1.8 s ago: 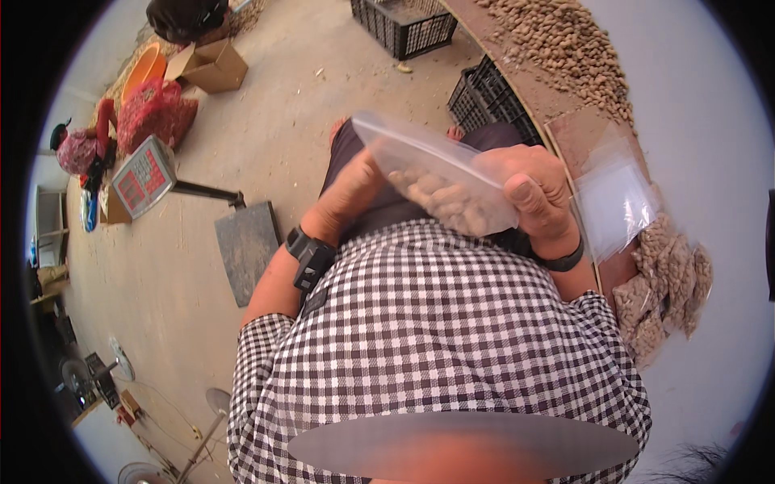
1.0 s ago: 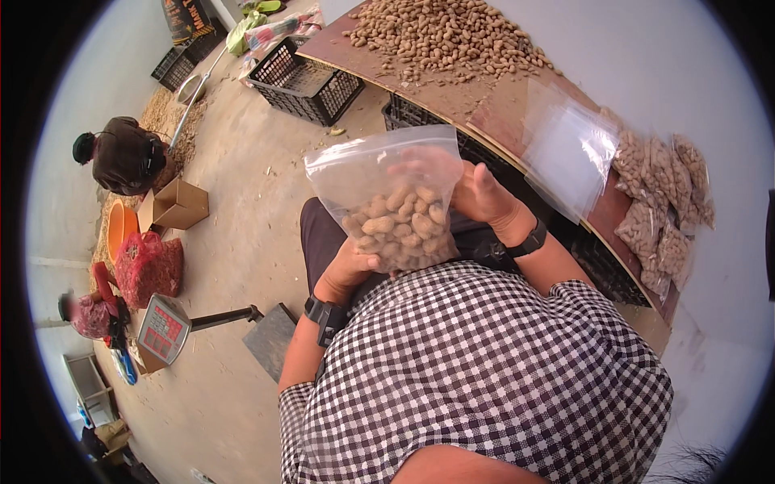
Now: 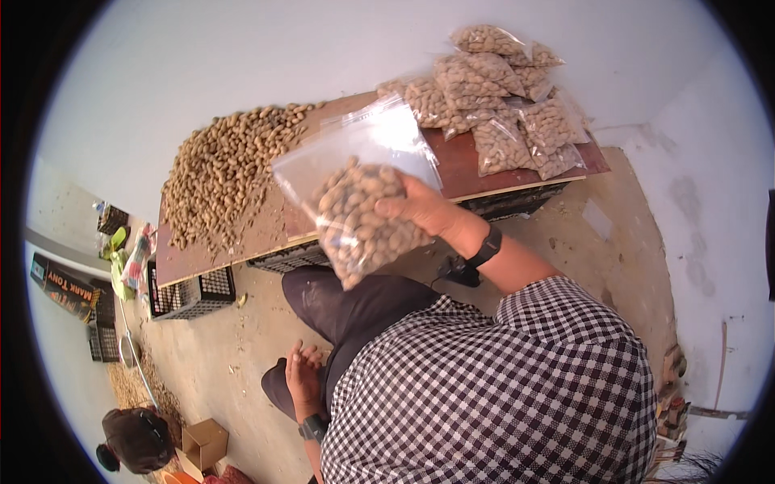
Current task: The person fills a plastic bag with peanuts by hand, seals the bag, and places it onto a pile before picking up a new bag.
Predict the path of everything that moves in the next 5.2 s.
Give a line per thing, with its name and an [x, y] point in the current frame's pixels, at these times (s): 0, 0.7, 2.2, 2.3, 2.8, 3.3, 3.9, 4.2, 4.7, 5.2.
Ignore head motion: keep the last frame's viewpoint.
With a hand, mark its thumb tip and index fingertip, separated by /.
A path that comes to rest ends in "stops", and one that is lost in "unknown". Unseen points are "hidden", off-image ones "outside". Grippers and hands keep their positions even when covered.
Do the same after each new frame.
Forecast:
clear zip bag of peanuts: [357, 208] [432, 76] stops
empty clear zip bag: [394, 136] [394, 136] [394, 136] [394, 136] [394, 136] [394, 136] [388, 159] [327, 184] [279, 401] [302, 406]
left hand: [295, 355]/[302, 341] [298, 360]/[303, 353] [298, 363]/[302, 353] [297, 363]/[301, 353] [300, 365]/[303, 356] [296, 364]/[300, 353] [297, 364]/[300, 354] [290, 366]/[297, 353] [252, 437]/[262, 388] [303, 429]/[283, 401]
right hand: [378, 208]/[360, 179] [437, 66]/[452, 50] [382, 202]/[374, 176] [380, 201]/[374, 175] [383, 201]/[375, 178] [381, 185]/[378, 177] [394, 138]/[389, 139] [327, 173]/[320, 175] [255, 388]/[258, 390] [275, 385]/[265, 377]

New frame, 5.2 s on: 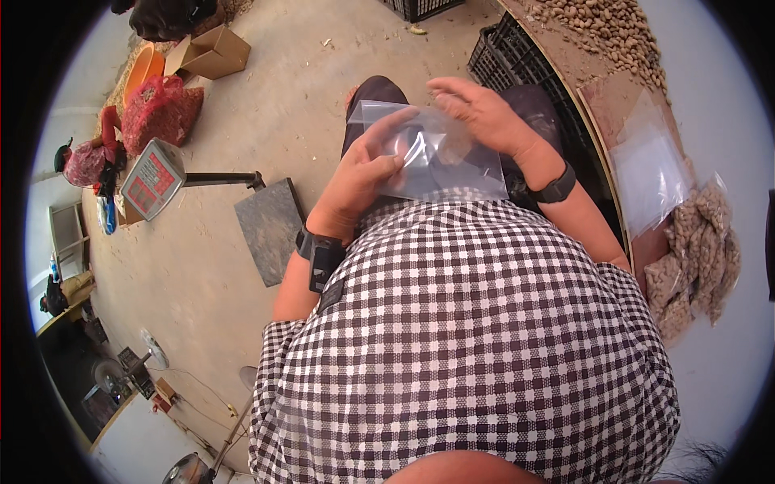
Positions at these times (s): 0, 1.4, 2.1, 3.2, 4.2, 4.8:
empty clear zip bag: [430, 151] [442, 137] [461, 179] [469, 173] [470, 166] [468, 173]
left hand: [403, 165]/[413, 121] [359, 134]/[373, 130] [443, 148]/[459, 118] [445, 118]/[460, 136] [443, 115]/[453, 132] [443, 115]/[453, 135]
right hand: [438, 107]/[430, 89] [496, 96]/[478, 80] [464, 129]/[462, 134] [469, 141]/[470, 148] [471, 150]/[471, 156] [463, 160]/[475, 165]

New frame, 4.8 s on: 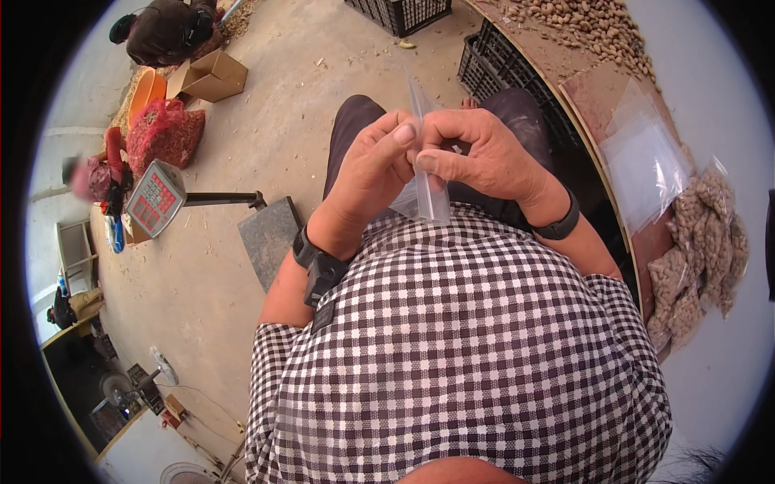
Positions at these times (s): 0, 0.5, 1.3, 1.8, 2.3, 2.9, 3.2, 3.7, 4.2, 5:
empty clear zip bag: [424, 175] [422, 178] [421, 177] [436, 175] [461, 161] [502, 136] [541, 145] [534, 149] [540, 156] [527, 155]
left hand: [399, 121]/[415, 140] [396, 126]/[419, 138] [401, 129]/[417, 138] [422, 125]/[434, 139] [459, 118]/[464, 127] [515, 104]/[511, 112] [551, 117]/[544, 125] [547, 111]/[540, 128] [551, 110]/[549, 129] [539, 117]/[533, 129]
right hand: [419, 163]/[434, 168] [422, 162]/[434, 168] [421, 157]/[428, 166] [440, 145]/[448, 160] [471, 136]/[478, 151] [532, 92]/[520, 97] [572, 108]/[559, 109] [559, 116]/[548, 122] [565, 108]/[549, 125] [550, 116]/[539, 125]

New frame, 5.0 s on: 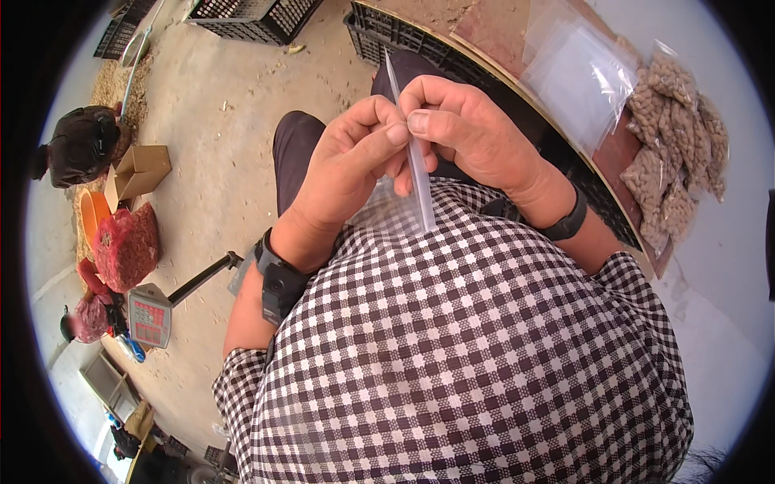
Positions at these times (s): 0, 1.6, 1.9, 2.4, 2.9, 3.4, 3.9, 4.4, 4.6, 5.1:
left hand: [402, 122]/[404, 138] [383, 126]/[401, 142] [379, 128]/[402, 140] [381, 126]/[403, 138] [379, 123]/[402, 137] [385, 122]/[399, 139] [390, 127]/[394, 141] [384, 124]/[392, 138] [386, 119]/[395, 133] [379, 122]/[392, 134]
right hand: [413, 117]/[409, 128] [409, 140]/[406, 138] [402, 143]/[400, 137] [401, 144]/[398, 134] [405, 139]/[399, 132] [400, 139]/[398, 132] [401, 138]/[396, 132] [407, 138]/[399, 138] [403, 140]/[397, 143] [404, 141]/[399, 151]

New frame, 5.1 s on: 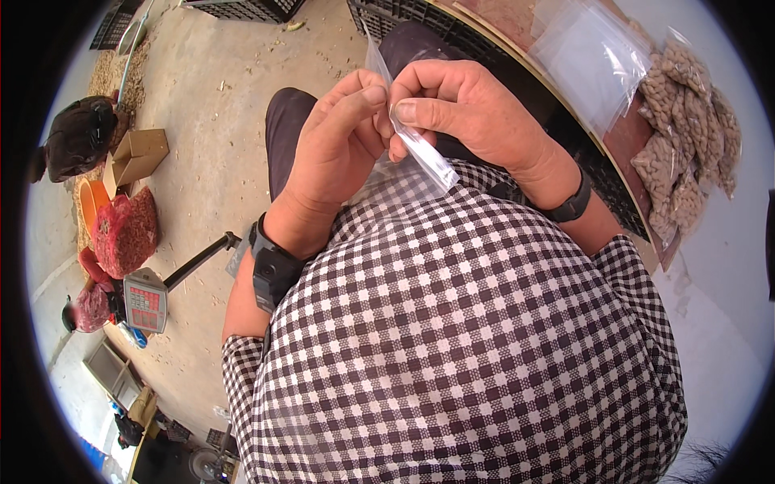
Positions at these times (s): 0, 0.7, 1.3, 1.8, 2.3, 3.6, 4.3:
left hand: [371, 86]/[386, 100] [364, 83]/[391, 102] [367, 94]/[396, 106] [379, 94]/[398, 100] [379, 96]/[395, 103] [388, 97]/[404, 109] [377, 104]/[386, 121]
right hand: [398, 105]/[392, 117] [406, 107]/[403, 112] [403, 107]/[402, 109] [405, 102]/[403, 112] [405, 100]/[402, 111] [406, 119]/[410, 125] [384, 126]/[406, 134]

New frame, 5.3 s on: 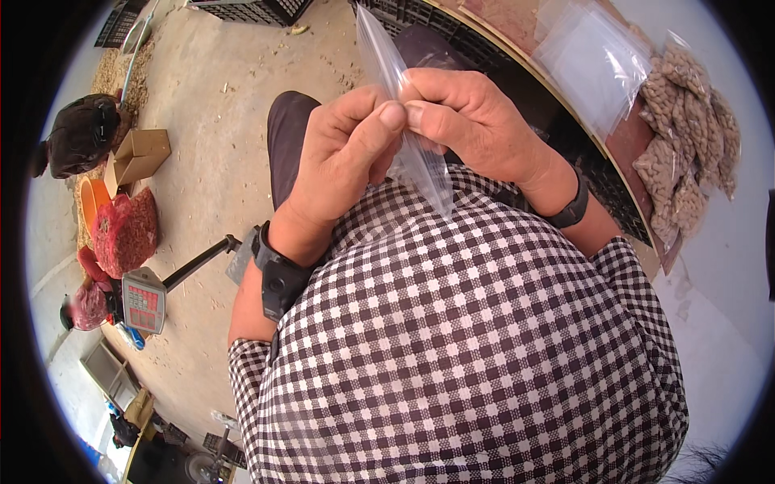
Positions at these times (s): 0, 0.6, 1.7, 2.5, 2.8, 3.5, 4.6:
empty clear zip bag: [409, 139] [410, 142] [369, 112] [354, 153] [341, 157] [379, 183] [351, 203]
left hand: [400, 109]/[399, 138] [372, 95]/[395, 138] [304, 106]/[293, 140] [292, 150]/[270, 171] [285, 140]/[263, 112] [333, 147]/[329, 153] [322, 128]/[322, 124]
right hand: [407, 116]/[416, 133] [421, 118]/[423, 139] [448, 110]/[467, 117] [451, 126]/[479, 133] [424, 144]/[437, 135] [429, 116]/[426, 117] [394, 261]/[381, 247]

